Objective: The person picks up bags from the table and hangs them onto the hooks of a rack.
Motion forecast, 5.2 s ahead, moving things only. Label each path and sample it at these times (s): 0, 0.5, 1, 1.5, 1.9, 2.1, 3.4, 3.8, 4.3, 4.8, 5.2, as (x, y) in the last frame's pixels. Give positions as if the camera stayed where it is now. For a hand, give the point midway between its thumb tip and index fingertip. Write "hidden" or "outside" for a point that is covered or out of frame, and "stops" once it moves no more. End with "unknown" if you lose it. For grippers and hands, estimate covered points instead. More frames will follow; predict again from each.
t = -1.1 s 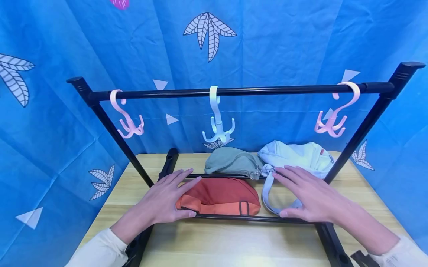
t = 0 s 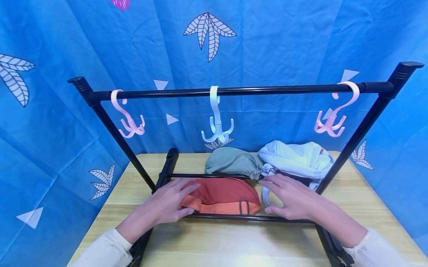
left hand: (194, 198) (193, 201) (194, 203) (195, 204) (195, 206) (195, 206) (196, 207) (197, 203) (200, 198) (200, 191) (199, 185)
right hand: (259, 196) (251, 202) (244, 209) (239, 209) (236, 209) (236, 209) (235, 211) (236, 206) (239, 204) (240, 200) (240, 198)

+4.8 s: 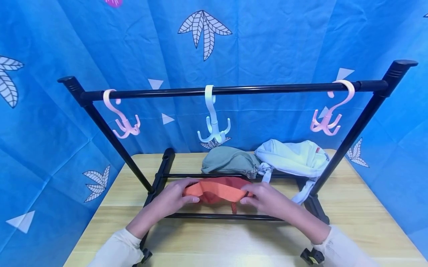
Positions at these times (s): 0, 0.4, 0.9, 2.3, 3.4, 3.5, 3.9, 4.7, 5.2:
red waist bag with orange strap: (217, 191) (216, 191) (215, 192) (209, 194) (206, 192) (205, 192) (203, 191) (195, 189) (191, 189)
left hand: (197, 192) (195, 185) (196, 183) (182, 173) (177, 172) (176, 171) (173, 170) (165, 169) (159, 167)
right hand: (237, 200) (237, 197) (239, 196) (230, 185) (227, 179) (227, 178) (225, 178) (218, 176) (215, 173)

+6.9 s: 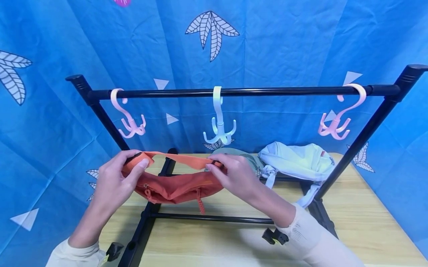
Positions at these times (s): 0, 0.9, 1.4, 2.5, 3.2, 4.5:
red waist bag with orange strap: (174, 185) (160, 185) (153, 182) (141, 175) (140, 170) (139, 170)
left hand: (140, 158) (122, 153) (111, 150) (93, 138) (85, 130) (84, 128)
right hand: (203, 165) (189, 162) (183, 157) (172, 137) (168, 119) (165, 116)

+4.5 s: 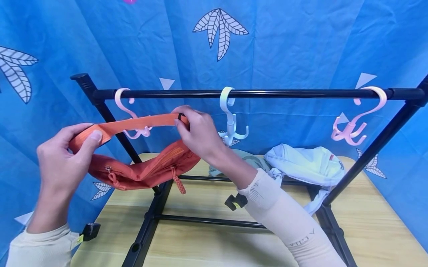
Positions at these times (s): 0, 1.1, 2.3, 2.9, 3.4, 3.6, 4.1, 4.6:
red waist bag with orange strap: (144, 171) (149, 182) (159, 187) (161, 189) stops
left hand: (89, 128) (106, 140) (122, 148) (122, 152) (120, 156) (118, 156) (116, 157) (113, 160)
right hand: (171, 116) (170, 138) (172, 148) (180, 154) (184, 157) (185, 159) (190, 162) (193, 165)

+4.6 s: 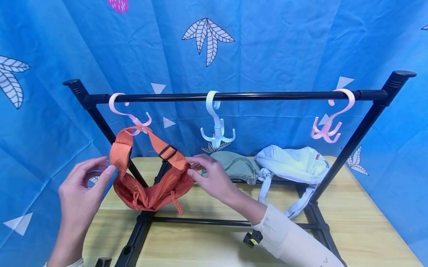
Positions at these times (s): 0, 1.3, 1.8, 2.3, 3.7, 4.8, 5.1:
left hand: (105, 162) (145, 183) (167, 185) (180, 181) (203, 173) (211, 167) (212, 166)
right hand: (183, 166) (201, 174) (211, 175) (221, 174) (238, 170) (250, 163) (248, 163)

